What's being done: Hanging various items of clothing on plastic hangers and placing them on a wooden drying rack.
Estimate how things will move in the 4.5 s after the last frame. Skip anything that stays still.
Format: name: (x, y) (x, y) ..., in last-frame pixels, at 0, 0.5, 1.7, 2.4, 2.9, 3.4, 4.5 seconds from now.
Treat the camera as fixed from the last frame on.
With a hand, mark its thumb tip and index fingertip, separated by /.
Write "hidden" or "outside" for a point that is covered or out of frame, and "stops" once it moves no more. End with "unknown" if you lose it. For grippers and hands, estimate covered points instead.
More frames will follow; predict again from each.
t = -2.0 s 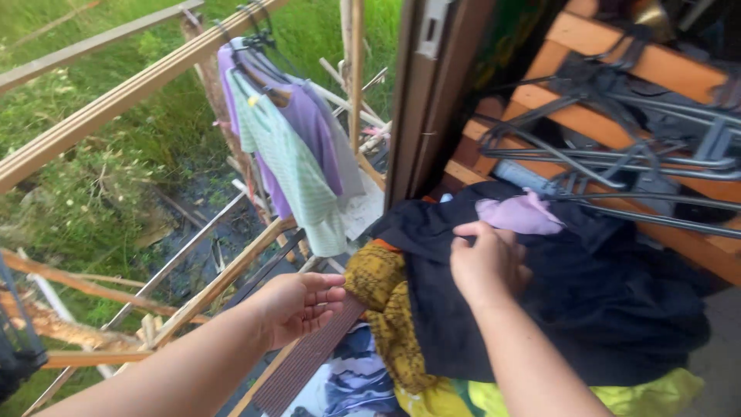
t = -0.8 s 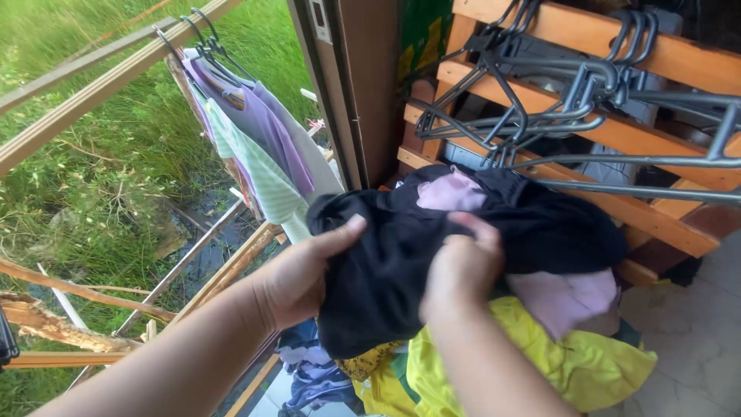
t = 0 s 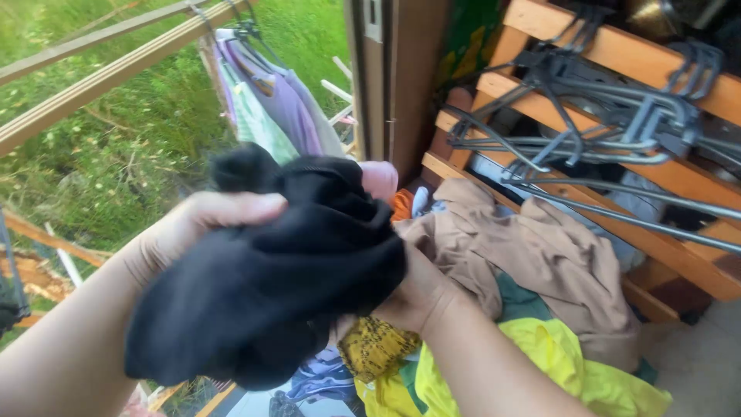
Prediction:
black shorts with pink pockets: (276, 272) (112, 284) outside outside outside (85, 277) (63, 254)
left hand: (283, 209)/(318, 220) outside/(83, 207) outside outside outside (5, 237)/outside outside
right hand: (369, 227)/(351, 221) (66, 230)/(48, 241) outside (35, 32)/outside (36, 64)/outside outside (145, 163)/(111, 119)

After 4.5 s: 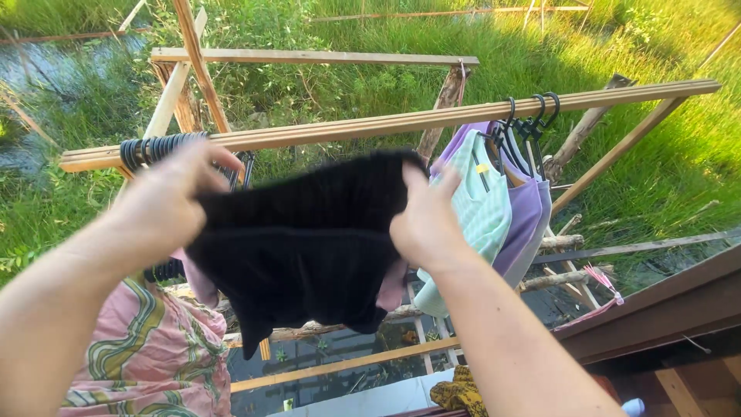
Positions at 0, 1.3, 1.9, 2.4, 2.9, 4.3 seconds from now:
black shorts with pink pockets: (307, 253) (316, 308) (302, 303) (318, 293) (396, 279) (434, 288)
black plastic hanger: hidden (230, 202) (214, 197) (307, 226) (295, 200) (334, 162)
left hand: (190, 217)/(234, 186) (216, 237)/(213, 229) (214, 220)/(223, 206) (301, 284)/(302, 272) (276, 264)/(284, 252) (223, 226)/(266, 160)
right hand: (411, 216)/(407, 163) (325, 262)/(325, 235) (327, 277)/(330, 246) (320, 265)/(305, 228) (462, 162)/(444, 161) (461, 157)/(452, 177)

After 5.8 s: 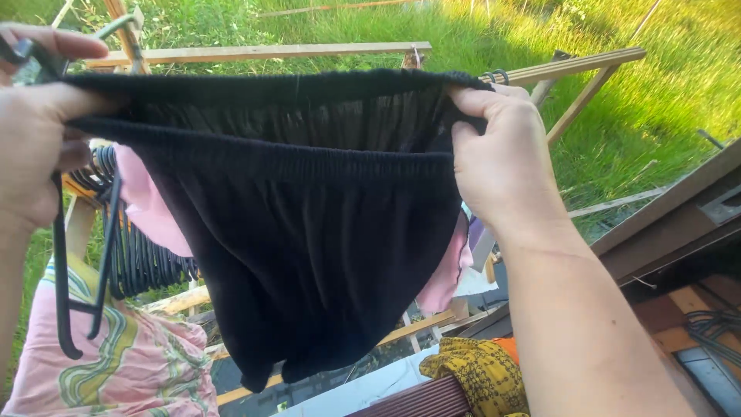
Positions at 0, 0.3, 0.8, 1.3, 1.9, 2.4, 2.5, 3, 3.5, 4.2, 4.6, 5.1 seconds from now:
black shorts with pink pockets: (307, 220) (300, 201) (356, 253) (309, 236) (320, 260) (266, 303) (270, 309) (270, 261) (263, 220) (220, 176) (228, 194) (292, 218)
black plastic hanger: (70, 151) (69, 150) (111, 139) (177, 139) (236, 209) (257, 208) (247, 203) (247, 104) (261, 59) (219, 78) (200, 87) (196, 49)
left hand: (115, 99)/(93, 49) (98, 83)/(70, 30) (8, 31)/(72, 34) (3, 55)/(27, 60) (215, 225)/(228, 222) (228, 212)/(231, 206) (216, 206)/(220, 201) (138, 195)/(143, 185) (41, 108)/(43, 71) unknown
right hand: (457, 127)/(447, 93) (447, 106)/(447, 75) (361, 149)/(352, 143) (306, 124)/(303, 113) (424, 132)/(399, 103) (328, 212)/(340, 199) (325, 204)/(338, 192) (359, 106)/(368, 99) (368, 86)/(376, 79) (445, 45)/(408, 17) (378, 111)/(389, 24) (428, 9)/(402, 4)

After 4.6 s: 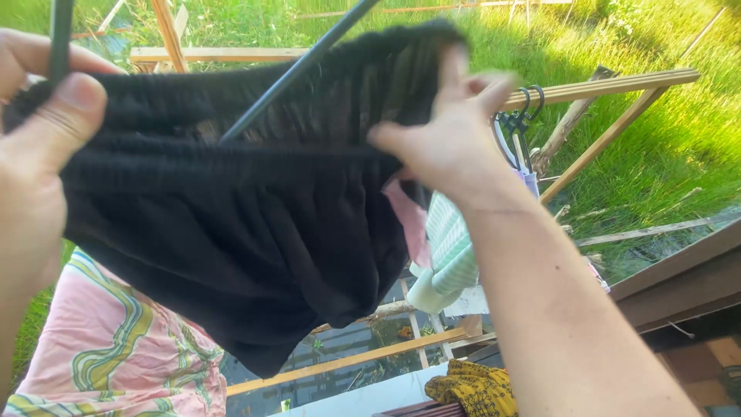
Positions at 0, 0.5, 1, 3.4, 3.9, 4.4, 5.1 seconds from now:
black shorts with pink pockets: (261, 197) (320, 226) (332, 254) (237, 201) (238, 188) (262, 209) (272, 240)
black plastic hanger: (243, 93) (243, 58) (218, 157) hidden hidden (223, 64) (204, 69)
left hand: (85, 75)/(100, 81) (199, 200)/(221, 170) (211, 222)/(216, 226) unknown
right hand: (412, 124)/(431, 37) (474, 25)/(447, 19) (504, 92)/(487, 53) (467, 112)/(418, 46) (471, 93)/(421, 20) (447, 139)/(423, 75) (428, 160)/(393, 105)

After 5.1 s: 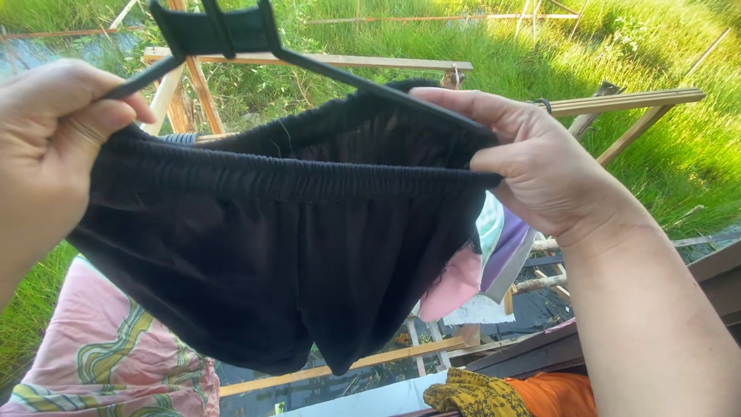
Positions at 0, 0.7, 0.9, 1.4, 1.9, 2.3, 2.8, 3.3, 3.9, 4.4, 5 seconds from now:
black shorts with pink pockets: (289, 237) (279, 289) (281, 291) (313, 303) (288, 339) (283, 351) (266, 341) (236, 315) (240, 307) (247, 334) (231, 321)
black plastic hanger: (232, 64) (217, 112) (228, 115) (261, 147) (280, 199) (291, 223) (253, 249) (214, 268) (255, 210) (264, 227) (261, 215)
left hand: (126, 96)/(140, 111) (126, 163)/(149, 183) (138, 170)/(156, 187) (175, 204)/(185, 225) (174, 210)/(187, 218) (202, 225)/(198, 210) (169, 262)/(179, 226) (141, 235)/(151, 222) (133, 215)/(147, 206) (95, 229)/(121, 231) (88, 209)/(87, 205)
right hand: (449, 164)/(417, 107) (504, 166)/(439, 154) (486, 156)/(432, 139) (497, 191)/(439, 193) (439, 277)/(434, 284) (377, 329)/(357, 321) (347, 345)/(330, 360) (307, 367)/(293, 360) (347, 318)/(326, 314) (357, 320)/(325, 334) (342, 306)/(307, 321)

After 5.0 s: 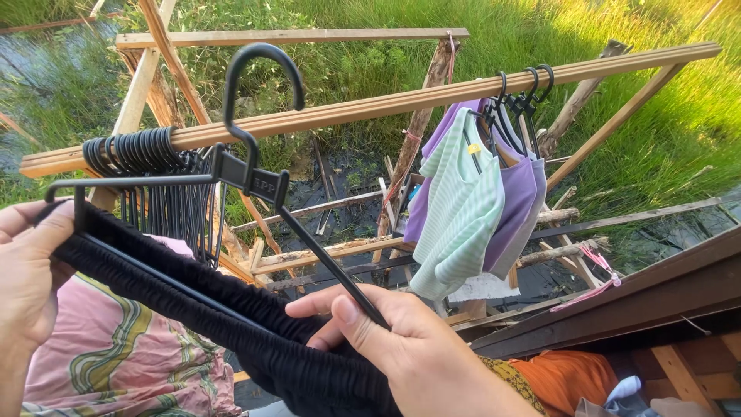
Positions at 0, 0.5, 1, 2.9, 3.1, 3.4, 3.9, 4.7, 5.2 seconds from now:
black shorts with pink pockets: (226, 319) (239, 324) (253, 308) (268, 192) (250, 209) (278, 253) (338, 232) (321, 265) (299, 301)
black plastic hanger: (243, 208) (221, 220) (222, 208) hidden (248, 33) outside (310, 31) (346, 89) (307, 102)
left hand: (68, 209)/(67, 204) (114, 232)/(101, 232) (95, 208)/(91, 213) unknown
right hand: (336, 302)/(301, 317) (333, 313)/(302, 316) (350, 310)/(325, 316) (500, 5)/(494, 4) (467, 30)/(496, 2) (205, 181)/(231, 141) (198, 254)/(233, 221) (275, 268)/(314, 213) (485, 164)/(463, 161)

